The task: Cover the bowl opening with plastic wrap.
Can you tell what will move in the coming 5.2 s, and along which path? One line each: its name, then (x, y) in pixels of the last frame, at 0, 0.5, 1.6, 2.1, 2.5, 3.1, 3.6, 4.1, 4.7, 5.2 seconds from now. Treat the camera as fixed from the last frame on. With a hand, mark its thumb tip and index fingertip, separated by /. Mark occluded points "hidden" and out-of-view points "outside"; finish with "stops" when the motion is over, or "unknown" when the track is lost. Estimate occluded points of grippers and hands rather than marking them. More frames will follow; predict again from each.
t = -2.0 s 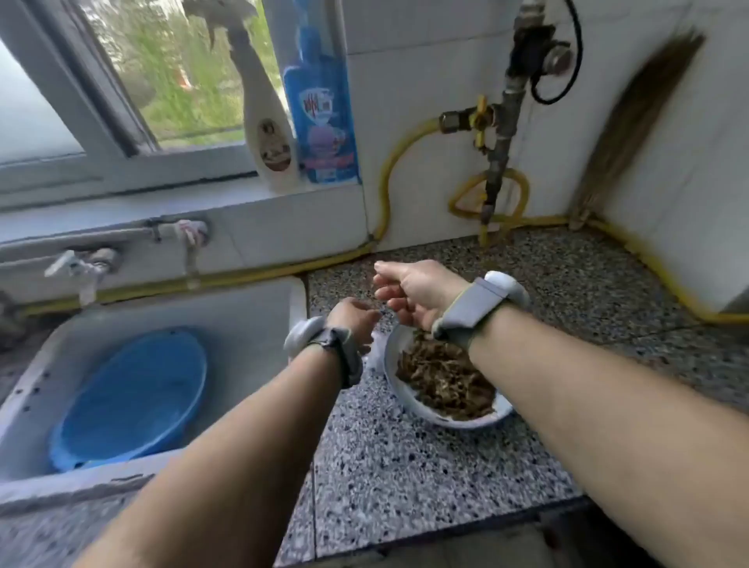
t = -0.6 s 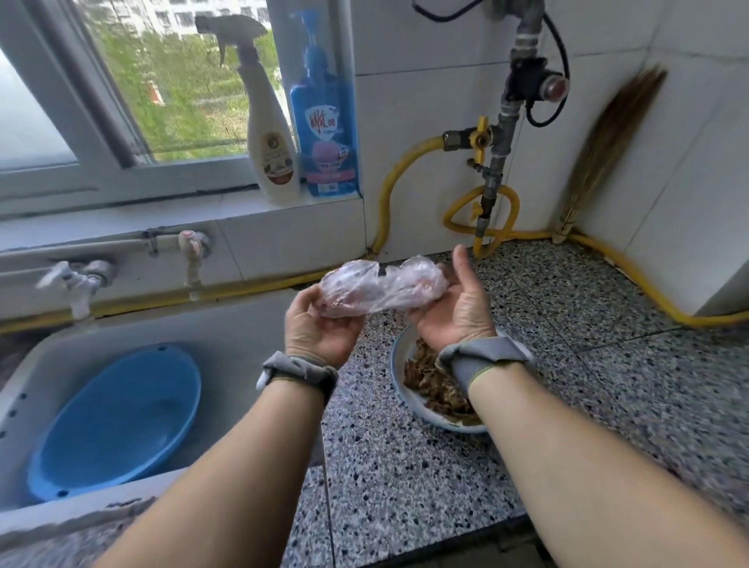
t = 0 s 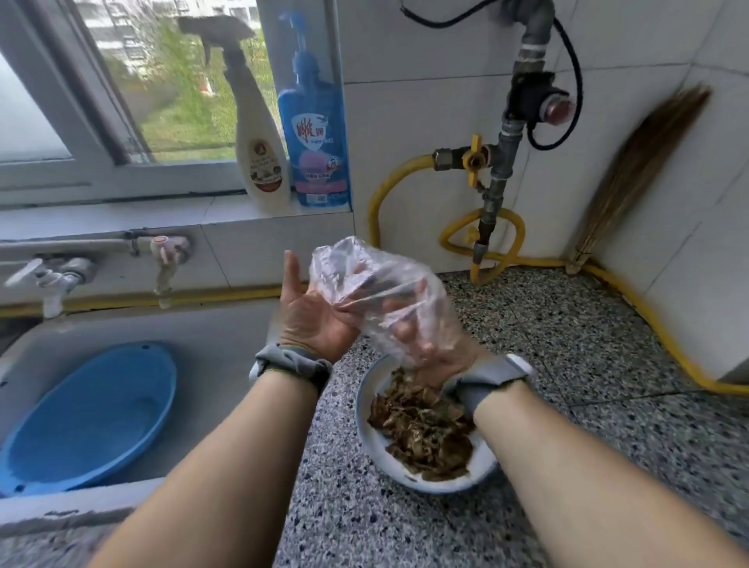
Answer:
clear plastic wrap: (377, 293) (422, 308) (431, 360) (429, 383) (429, 400) (430, 405) (424, 387) (406, 354) (396, 306) (398, 274)
white blue-rimmed bowl of food: (426, 424) (426, 424) (426, 424) (426, 424) (426, 424) (426, 424) (428, 408) (409, 368) (399, 314) (400, 279)
left hand: (298, 245)/(368, 242) (346, 286)/(404, 283) (341, 320)/(370, 341) (346, 343)/(376, 363) (358, 369)/(382, 387) (351, 371)/(363, 394) (328, 370)/(355, 379) (335, 350)/(348, 366) (334, 311)/(339, 317) (340, 276)/(350, 300)
right hand: (405, 310)/(395, 314) (471, 287)/(470, 273) (482, 342)/(506, 354) (484, 371)/(510, 381) (484, 401)/(495, 407) (481, 411)/(489, 429) (478, 375)/(483, 397) (464, 342)/(463, 358) (462, 305)/(466, 327) (458, 287)/(455, 308)

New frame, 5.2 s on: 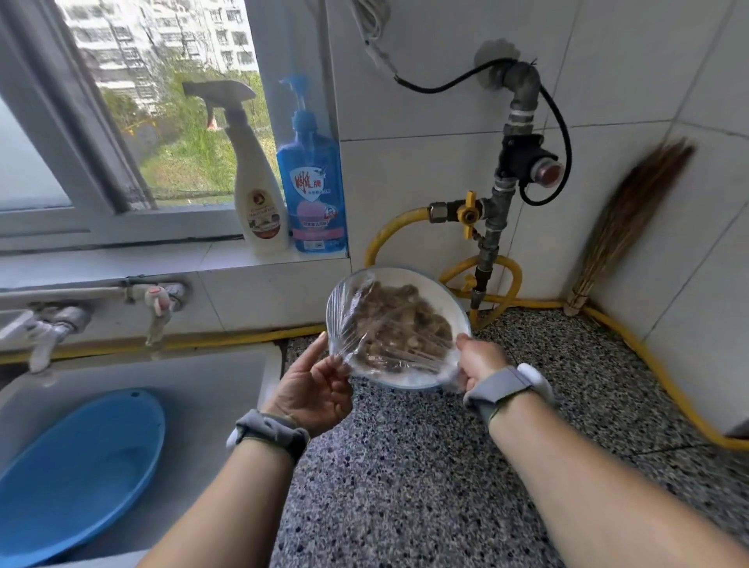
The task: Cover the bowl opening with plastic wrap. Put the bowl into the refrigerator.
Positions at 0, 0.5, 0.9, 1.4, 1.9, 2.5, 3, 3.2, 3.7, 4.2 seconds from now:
clear plastic wrap: (396, 328) (397, 328) (397, 332) (386, 337) (387, 316) (396, 337) (407, 299) (405, 297) (406, 300) (425, 312)
white blue-rimmed bowl of food: (398, 328) (397, 328) (397, 332) (387, 339) (387, 318) (397, 338) (408, 302) (406, 301) (407, 303) (426, 314)
left hand: (336, 335)/(346, 358) (339, 349)/(354, 363) (332, 343)/(353, 361) (326, 312)/(359, 331) (315, 304)/(355, 317) (318, 316)/(366, 327) (331, 301)/(375, 304) (331, 301)/(374, 304) (332, 303)/(375, 303) (358, 304)/(396, 303)
right hand: (457, 336)/(454, 360) (456, 341)/(452, 359) (458, 341)/(458, 364) (447, 322)/(440, 353) (469, 307)/(441, 318) (486, 300)/(463, 298) (454, 309)/(418, 308) (474, 307)/(438, 302) (435, 328)/(431, 323) (473, 302)/(448, 308)

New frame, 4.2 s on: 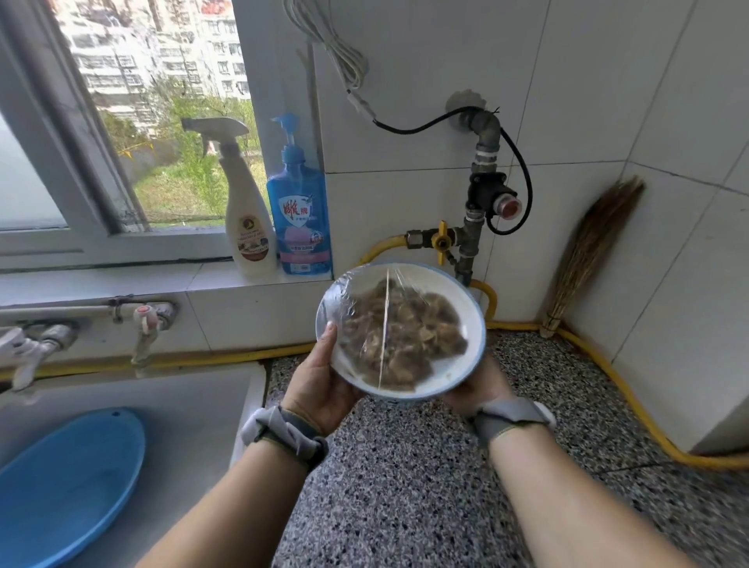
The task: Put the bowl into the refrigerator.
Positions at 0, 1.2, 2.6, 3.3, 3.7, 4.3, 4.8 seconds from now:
clear plastic wrap: (400, 331) (377, 349) (362, 364) (380, 377) (386, 385) (405, 403) (406, 412)
white blue-rimmed bowl of food: (400, 333) (377, 350) (362, 365) (380, 378) (386, 386) (405, 404) (406, 413)
left hand: (336, 323)/(373, 322) (315, 354)/(328, 354) (311, 360)/(334, 352) (315, 351)/(336, 366) (320, 363)/(345, 382) (365, 371)/(370, 395) (314, 373)/(341, 397)
right hand: (445, 323)/(422, 328) (447, 316)/(411, 326) (435, 333)/(396, 342) (452, 341)/(414, 357) (456, 345)/(423, 367) (484, 362)/(439, 376) (497, 374)/(445, 387)

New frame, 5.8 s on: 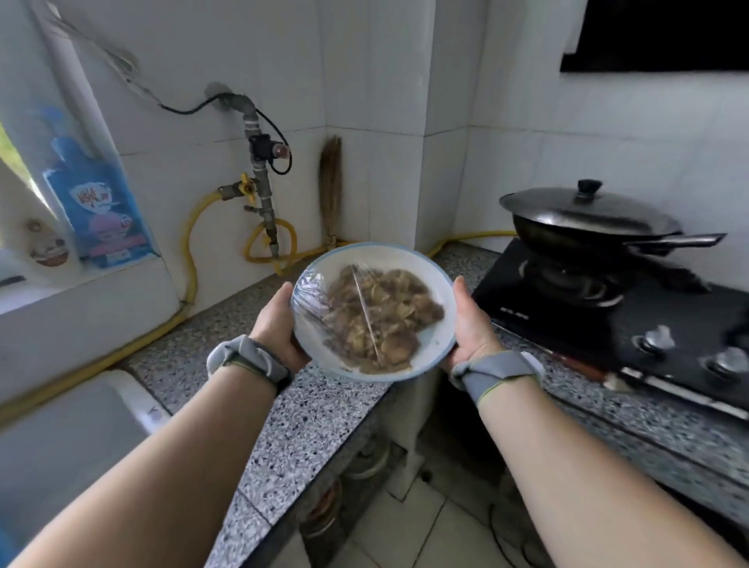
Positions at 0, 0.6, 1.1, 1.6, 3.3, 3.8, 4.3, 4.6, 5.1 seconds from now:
clear plastic wrap: (373, 312) outside outside hidden hidden hidden hidden hidden hidden
white blue-rimmed bowl of food: (373, 313) outside outside hidden hidden hidden hidden hidden hidden
left hand: (299, 282)/(338, 289) (629, 398)/(615, 384) outside unknown
right hand: (451, 278)/(411, 294) outside unknown

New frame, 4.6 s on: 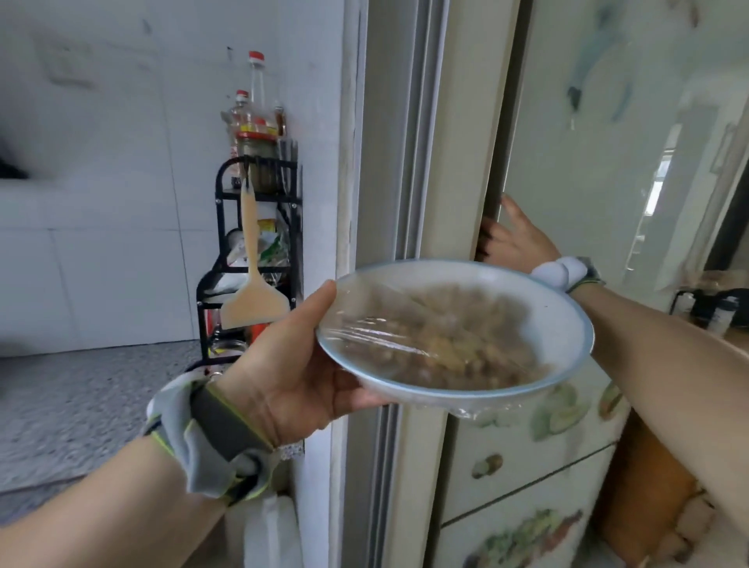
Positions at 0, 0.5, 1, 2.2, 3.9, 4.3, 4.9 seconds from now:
clear plastic wrap: (454, 329) (464, 330) (545, 317) (617, 287) (484, 202) (479, 200) (490, 192)
white blue-rimmed bowl of food: (454, 334) (463, 333) (542, 325) (613, 297) (483, 208) (478, 206) (488, 198)
upper refrigerator door: (591, 176) (620, 179) (688, 182) (701, 142) stops
left hand: (336, 277)/(386, 316) (344, 275)/(395, 322) (427, 282)/(482, 317) (572, 264)/(595, 296) unknown
right hand: (525, 291)/(508, 276) (509, 264)/(512, 268) (694, 320)/(652, 275) (733, 284)/(705, 289) (515, 202)/(514, 201) (502, 198)/(504, 196) (510, 196)/(512, 202)

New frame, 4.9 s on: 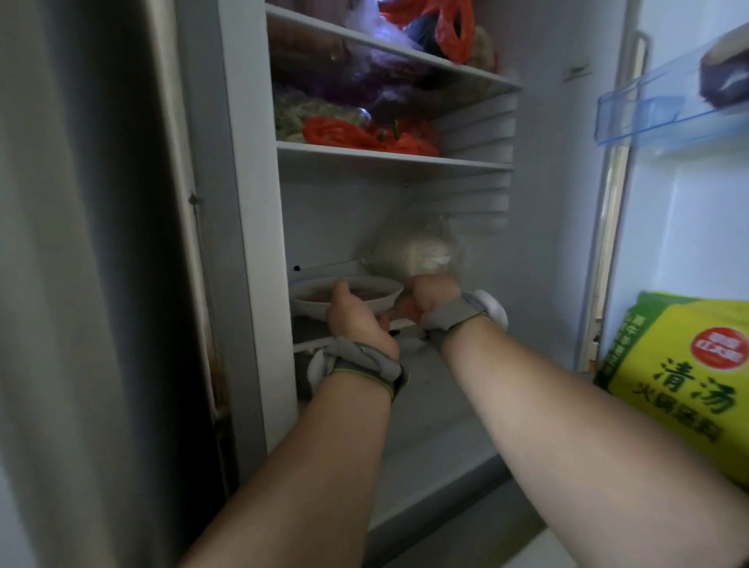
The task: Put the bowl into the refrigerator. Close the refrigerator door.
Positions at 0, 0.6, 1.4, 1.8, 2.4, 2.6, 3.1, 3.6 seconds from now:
clear plastic wrap: (348, 290) (351, 307) (351, 307) (351, 307) (351, 307) (351, 307) hidden hidden
white blue-rimmed bowl of food: (348, 299) (350, 317) (350, 317) (350, 317) (350, 317) (350, 317) hidden hidden
upper refrigerator door: (685, 223) (685, 223) hidden outside hidden hidden hidden (391, 304)
left hand: (342, 277)/(353, 280) (547, 293)/(571, 302) unknown
right hand: (390, 284)/(400, 289) (649, 246)/(649, 226) unknown

